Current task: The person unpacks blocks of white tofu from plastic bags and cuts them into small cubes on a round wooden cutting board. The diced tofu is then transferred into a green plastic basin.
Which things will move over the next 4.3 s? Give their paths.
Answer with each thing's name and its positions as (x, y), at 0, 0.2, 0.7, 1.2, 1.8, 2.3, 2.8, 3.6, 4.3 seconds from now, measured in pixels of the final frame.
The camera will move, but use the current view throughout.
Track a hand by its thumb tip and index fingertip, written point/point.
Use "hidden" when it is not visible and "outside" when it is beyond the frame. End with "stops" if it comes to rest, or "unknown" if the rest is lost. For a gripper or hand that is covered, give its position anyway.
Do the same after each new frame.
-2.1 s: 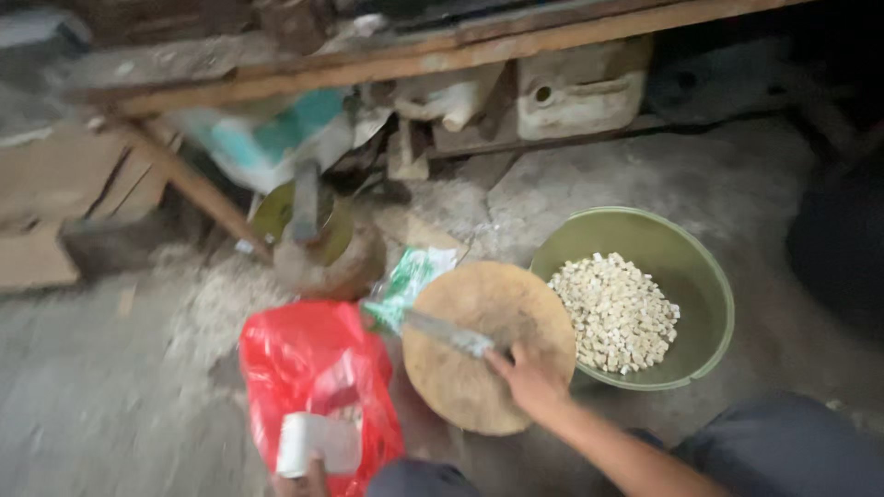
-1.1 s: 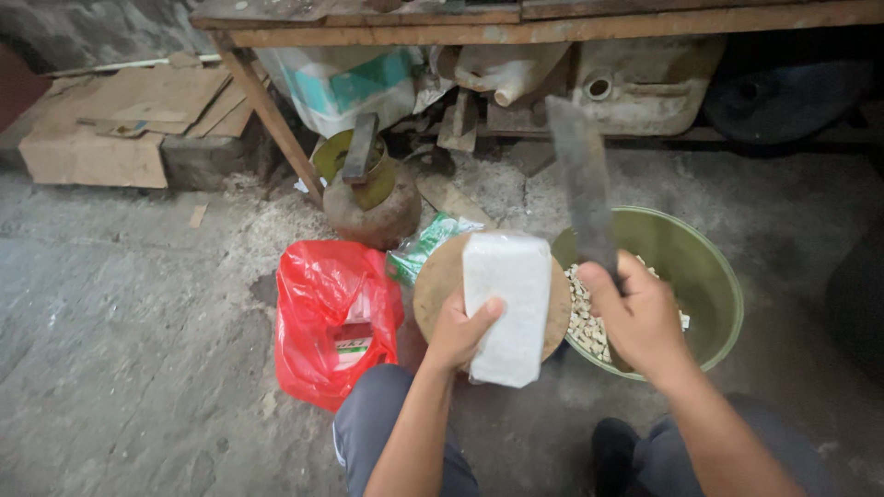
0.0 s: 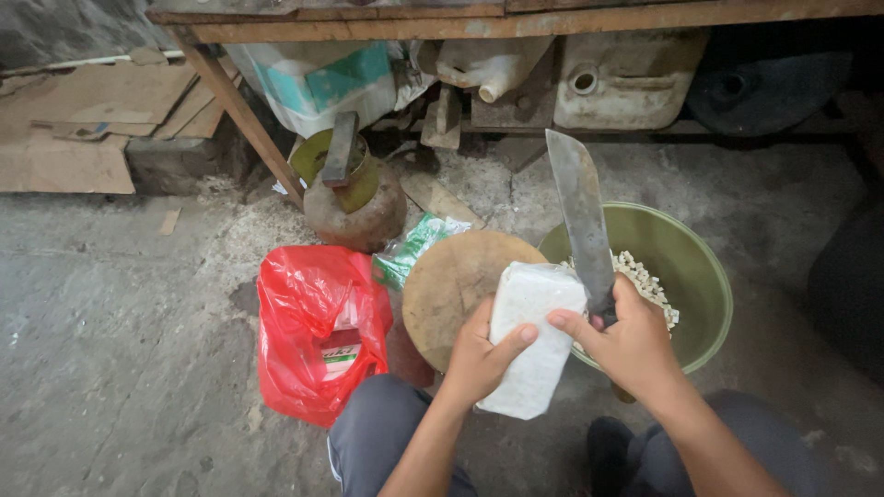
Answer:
large knife with wooden handle: (591, 248) (584, 254) (579, 325) (529, 286) (583, 305) (565, 317) (546, 332) (527, 348) (526, 322)
white tofu block: (532, 338) (537, 332) (533, 324) (535, 343) (555, 278) (553, 268) (554, 264) (516, 279) (315, 271)
clear plastic wrapper with green print: (532, 338) (537, 332) (533, 324) (535, 342) (555, 277) (553, 267) (554, 263) (516, 277) (313, 272)
left hand: (532, 328)/(524, 302) (536, 316)/(526, 298) (534, 300)/(528, 287) (542, 327)/(540, 313) (540, 302)/(536, 276) (537, 293)/(534, 271) (534, 288)/(531, 266) (492, 239)/(550, 256) (259, 280)/(301, 222)
right hand: (552, 314)/(582, 288) (558, 311)/(584, 289) (557, 340)/(584, 343) (555, 359)/(562, 343) (566, 292)/(565, 312) (547, 312)/(553, 330) (529, 340)/(533, 351) (542, 336)/(538, 366) (545, 340)/(562, 343)

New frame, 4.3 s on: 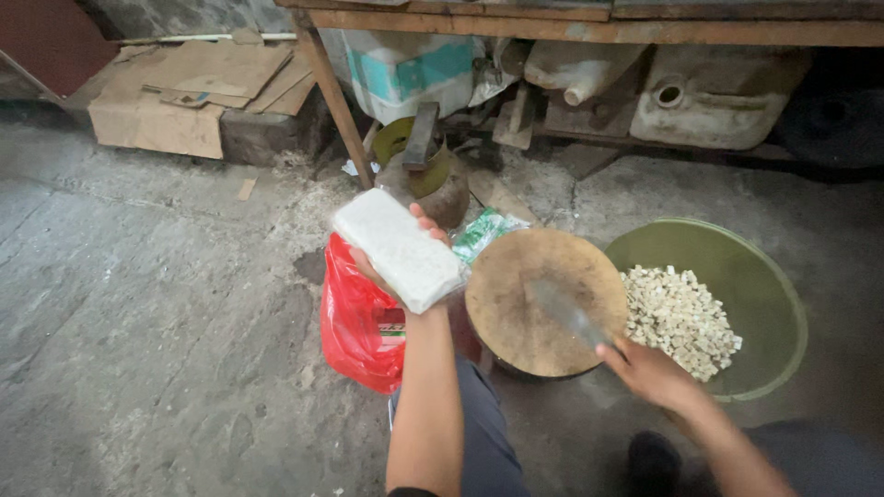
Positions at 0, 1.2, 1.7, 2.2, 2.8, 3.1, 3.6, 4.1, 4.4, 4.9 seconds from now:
large knife with wooden handle: (587, 329) (598, 325) (598, 325) (598, 325) (598, 325) (598, 325) (591, 289) (585, 349) (598, 323) (601, 308)
white tofu block: (396, 248) (534, 281) (556, 310) (570, 326) (531, 310) (531, 310) (531, 310) (540, 327) (545, 306) (547, 310)
clear plastic wrapper with green print: (396, 248) (551, 356) (624, 288) (679, 260) (625, 274) (522, 192) (486, 233) stops
left hand: (348, 249)/(391, 201) (511, 262)/(547, 259) (541, 291)/(579, 281) (570, 308)/(565, 273) (613, 328)/(593, 239) (526, 215)/(520, 203) (491, 232)/(471, 231) (534, 336)/(529, 328) (537, 318)/(517, 309) (550, 328)/(513, 279)
right hand: (602, 351)/(618, 357) (554, 464)/(555, 468) (681, 253)/(685, 253) (796, 204)/(798, 210) (631, 270)/(622, 270) (625, 316)/(623, 303) (615, 357)/(604, 317) (578, 402)/(596, 380) (604, 372)/(614, 346) (600, 364)/(613, 348)

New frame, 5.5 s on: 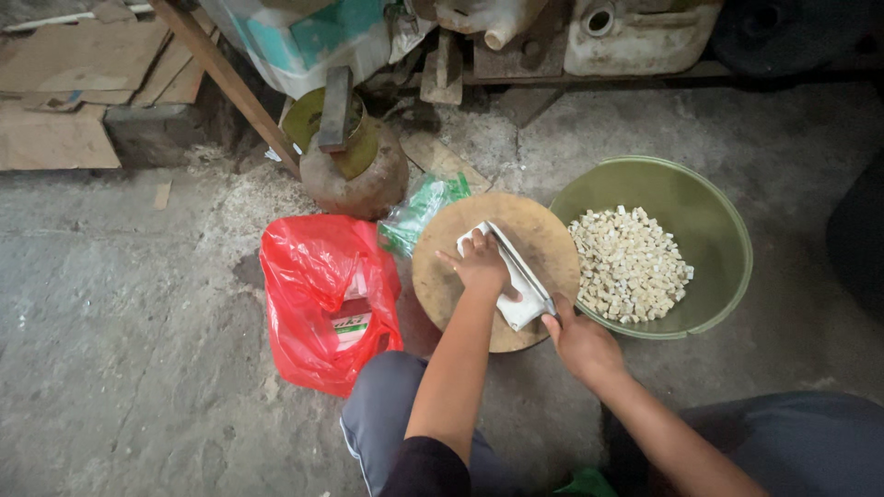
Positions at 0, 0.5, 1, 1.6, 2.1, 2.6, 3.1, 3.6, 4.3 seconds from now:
large knife with wooden handle: (529, 279) (547, 310) (578, 327) (514, 278) (587, 382) (529, 293) (507, 271) (602, 399) (509, 292)
left hand: (516, 303)/(485, 234) (513, 302)/(498, 235) (521, 301)/(481, 228) (520, 300)/(478, 228) (519, 302)/(486, 231) (522, 312)/(476, 235) (518, 310)/(475, 230) (519, 312)/(477, 235) (518, 321)/(474, 237)
right hand: (547, 320)/(559, 297) (579, 355)/(587, 340) (611, 368)/(618, 339) (539, 310)/(551, 296) (626, 432)/(637, 411) (553, 329)/(565, 307) (530, 309)/(542, 295) (637, 448)/(644, 428) (531, 323)/(543, 304)

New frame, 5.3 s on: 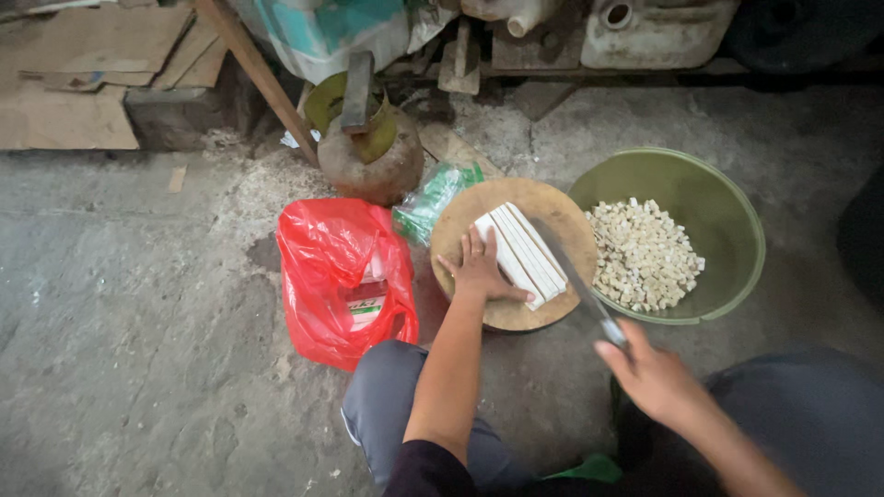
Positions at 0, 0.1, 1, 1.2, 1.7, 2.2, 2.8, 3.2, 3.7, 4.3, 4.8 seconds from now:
large knife with wooden handle: (583, 293) (551, 268) (534, 287) (565, 330) (673, 322) (625, 270) (554, 251) (553, 248) (547, 242) stops
white tofu block: (519, 255) (519, 255) (519, 255) (519, 255) (518, 248) (513, 259) (499, 260) (494, 268) stops
left hand: (529, 304)/(484, 226) (528, 302)/(484, 225) (526, 302)/(482, 227) (528, 301)/(481, 225) (549, 221)/(473, 218) (537, 265)/(496, 215) (532, 288)/(514, 218) (544, 282)/(518, 226) (539, 275)/(535, 239) stops
right hand: (607, 350)/(618, 335) (567, 322)/(579, 303) (553, 324)/(564, 317) (591, 381)/(606, 373) (702, 402)/(709, 379) (643, 315)/(647, 292) (572, 286)/(578, 274) (572, 287)/(571, 265) (571, 288)/(567, 259) (566, 269)/(561, 246) (570, 292)/(564, 262)

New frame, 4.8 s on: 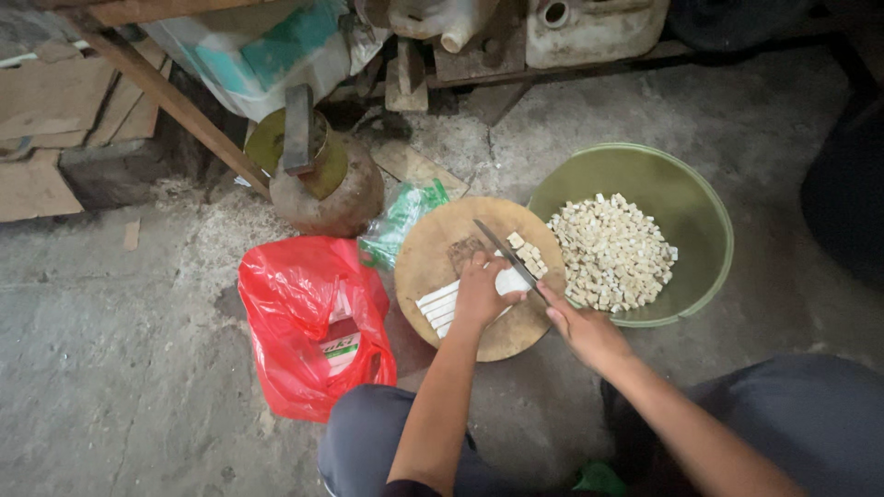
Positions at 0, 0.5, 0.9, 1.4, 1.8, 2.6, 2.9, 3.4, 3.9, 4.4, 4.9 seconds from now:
large knife with wooden handle: (515, 264) (520, 267) (523, 262) (507, 268) (509, 266) (538, 263) (550, 262) (600, 249) (499, 269) (501, 271) (508, 276)
left hand: (523, 297)/(509, 266) (522, 301)/(507, 268) (509, 308)/(503, 268) (511, 307)/(504, 269) (510, 305)/(499, 270) (508, 325)/(494, 273) (497, 329)/(478, 260) (505, 319)/(483, 267) (502, 310)/(492, 272) (505, 308)/(492, 268) (501, 314)/(492, 280)
right hand: (551, 314)/(542, 283) (547, 293)/(543, 270) (551, 311)/(548, 282) (534, 316)/(529, 284) (538, 315)/(532, 287) (558, 293)/(556, 272) (568, 303)/(567, 275) (604, 282)/(615, 255) (530, 320)/(523, 289) (526, 320)/(520, 288) (540, 330)/(535, 300)

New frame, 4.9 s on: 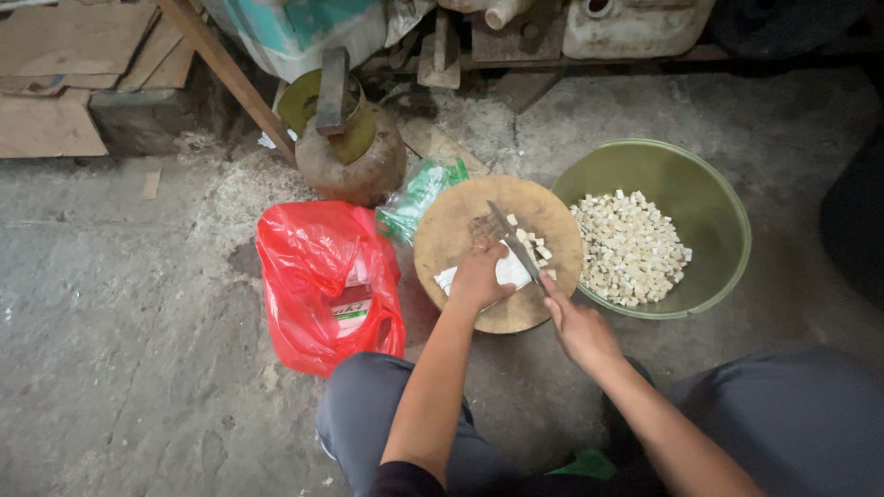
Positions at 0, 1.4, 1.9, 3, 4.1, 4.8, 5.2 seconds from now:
large knife with wooden handle: (522, 254) (544, 249) (509, 265) (503, 263) (567, 253) (528, 252) (521, 255)
left hand: (511, 291)/(505, 256) (508, 294)/(502, 263) (507, 295)/(501, 265) (505, 296)/(496, 268) (515, 295)/(499, 218) (514, 283)/(506, 251) (516, 285)/(510, 251)
right hand: (548, 309)/(545, 280) (560, 297)/(564, 267) (533, 323)/(531, 286) (519, 314)/(517, 282) (578, 292)/(581, 263) (554, 303)/(553, 272) (551, 314)/(547, 278)

